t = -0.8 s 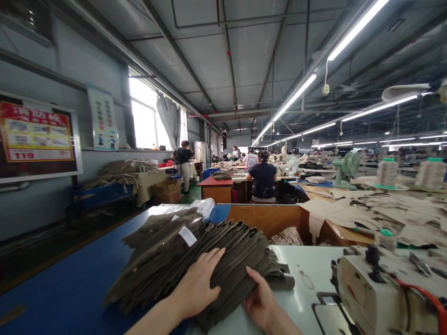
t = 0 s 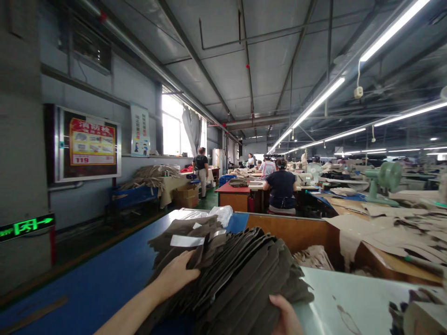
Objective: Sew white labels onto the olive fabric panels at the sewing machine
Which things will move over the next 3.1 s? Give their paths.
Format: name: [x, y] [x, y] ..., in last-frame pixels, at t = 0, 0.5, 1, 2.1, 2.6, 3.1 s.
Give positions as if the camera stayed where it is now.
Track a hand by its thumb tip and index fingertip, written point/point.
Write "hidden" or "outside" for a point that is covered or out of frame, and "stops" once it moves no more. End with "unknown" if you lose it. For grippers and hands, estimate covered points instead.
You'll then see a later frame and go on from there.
stack of olive fabric panels: [244, 279] [242, 285] [238, 277] [224, 265] [220, 259] [224, 259]
left hand: [193, 272]/[202, 257] [195, 274]/[200, 251] [198, 268]/[201, 256] [190, 264]/[193, 251] [196, 262]/[188, 256] [197, 263]/[186, 253]
right hand: [269, 298]/[257, 299] [264, 305]/[253, 306] [278, 279]/[247, 287] [255, 248]/[228, 254] [241, 234]/[224, 241] [244, 234]/[230, 247]

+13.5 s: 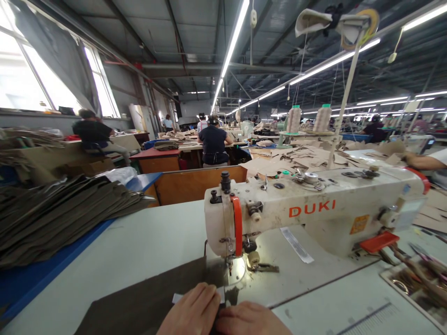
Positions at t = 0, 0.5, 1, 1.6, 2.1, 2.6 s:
olive fabric panel: hidden [157, 306] [161, 300] [167, 290] [169, 283] [169, 280]
white label: hidden [199, 300] [204, 291] [209, 283] [210, 278] [210, 275]

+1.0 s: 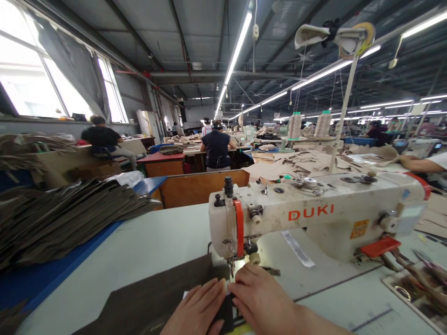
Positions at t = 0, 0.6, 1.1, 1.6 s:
olive fabric panel: [168, 298] [173, 289] [175, 283] [175, 280]
white label: [207, 291] [212, 284] [213, 279] [213, 276]
right hand: [233, 300]/[233, 301] [237, 290]/[237, 294] [240, 285]/[238, 289] [241, 291]/[239, 294]

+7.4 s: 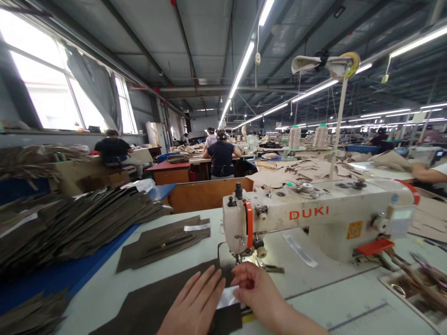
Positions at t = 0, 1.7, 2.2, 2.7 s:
olive fabric panel: [171, 305] [185, 289] [185, 288] [186, 282]
white label: [222, 298] [220, 288] [219, 289] [219, 279]
left hand: [208, 306]/[226, 287] [216, 300]/[238, 295] [215, 304]/[235, 295] [228, 297]/[237, 275]

